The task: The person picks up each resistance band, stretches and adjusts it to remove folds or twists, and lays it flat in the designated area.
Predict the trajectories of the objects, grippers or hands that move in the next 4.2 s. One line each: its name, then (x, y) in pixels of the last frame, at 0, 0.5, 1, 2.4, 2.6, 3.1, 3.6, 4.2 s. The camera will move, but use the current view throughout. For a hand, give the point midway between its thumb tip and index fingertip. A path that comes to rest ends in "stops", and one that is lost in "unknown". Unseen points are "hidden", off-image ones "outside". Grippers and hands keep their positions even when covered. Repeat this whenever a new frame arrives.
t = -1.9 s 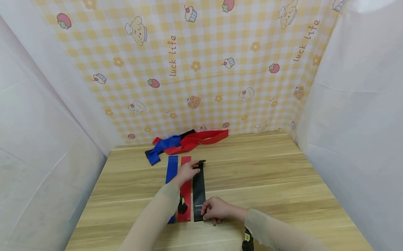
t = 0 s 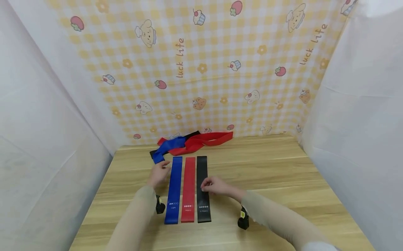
blue resistance band: (168, 146) (168, 146) (171, 145) (177, 147) (178, 148) (186, 147) (202, 162) (211, 177)
left hand: (166, 165) (159, 169) (160, 162) (172, 149) (173, 150) (177, 154) (183, 178) (185, 199)
right hand: (199, 190) (186, 177) (182, 173) (173, 146) (172, 146) (182, 143) (205, 146) (226, 159)

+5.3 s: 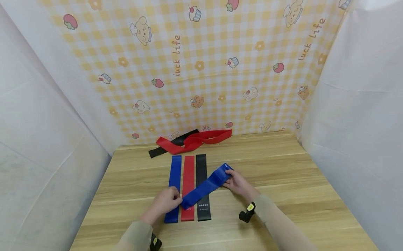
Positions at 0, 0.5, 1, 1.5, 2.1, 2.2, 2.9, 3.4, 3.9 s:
blue resistance band: (206, 188) (203, 190) (203, 190) (201, 191) (197, 194) (197, 194) (204, 191) (201, 192) (201, 187)
left hand: (178, 202) (193, 190) (193, 194) (184, 200) (186, 200) (188, 199) (204, 185) (201, 182) (203, 166)
right hand: (224, 172) (221, 173) (220, 174) (220, 173) (210, 179) (208, 180) (210, 177) (207, 178) (204, 180)

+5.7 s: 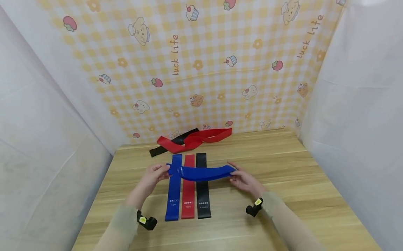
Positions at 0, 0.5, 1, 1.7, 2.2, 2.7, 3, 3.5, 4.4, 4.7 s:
blue resistance band: (201, 174) (200, 184) (200, 187) (200, 190) (201, 181) (203, 180) (205, 181) (206, 180) (209, 178) (213, 177)
left hand: (167, 170) (164, 191) (163, 197) (162, 194) (166, 188) (174, 200) (178, 204) (186, 211) (200, 214) (207, 212)
right hand: (226, 168) (227, 173) (228, 176) (231, 182) (230, 166) (228, 159) (226, 155) (223, 148) (218, 143) (217, 141)

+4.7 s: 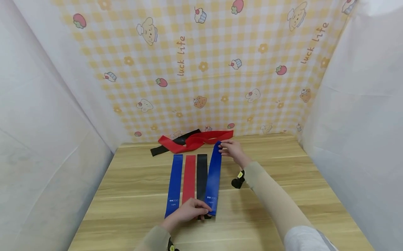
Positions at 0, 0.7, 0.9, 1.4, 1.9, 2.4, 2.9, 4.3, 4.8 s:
left hand: (208, 213) (218, 214) (219, 214) (220, 213) (220, 213) (221, 215) stops
right hand: (219, 143) (215, 142) (216, 143) (216, 145) (217, 146) (216, 148) (216, 150) (214, 153) (213, 153)

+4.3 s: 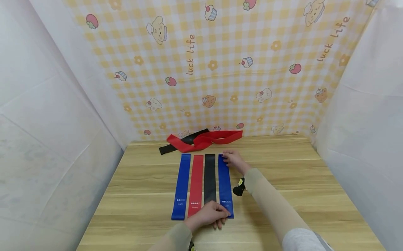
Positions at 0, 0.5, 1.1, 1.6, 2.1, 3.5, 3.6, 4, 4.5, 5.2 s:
left hand: (228, 218) (227, 220) (228, 218) (226, 208) (215, 192) (209, 168) (208, 162) (212, 157) (214, 163) (213, 164)
right hand: (222, 154) (221, 154) (221, 155) (220, 150) (217, 149) (216, 152) (216, 153) (214, 160) (215, 162) (234, 142)

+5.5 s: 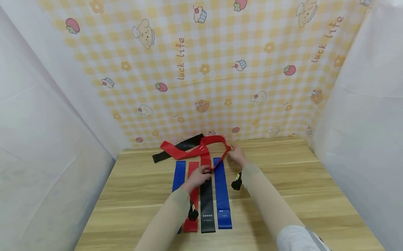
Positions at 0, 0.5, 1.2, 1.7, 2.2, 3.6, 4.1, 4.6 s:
red resistance band: (210, 141) (209, 141) (211, 146) (211, 144) (203, 138) (213, 165) (215, 172) (216, 176)
left hand: (209, 171) (209, 172) (206, 164) (205, 159) (200, 159) (204, 172) (206, 179) (208, 186)
right hand: (228, 149) (223, 151) (217, 132) (209, 122) (207, 117) (215, 127) (223, 135) (225, 137)

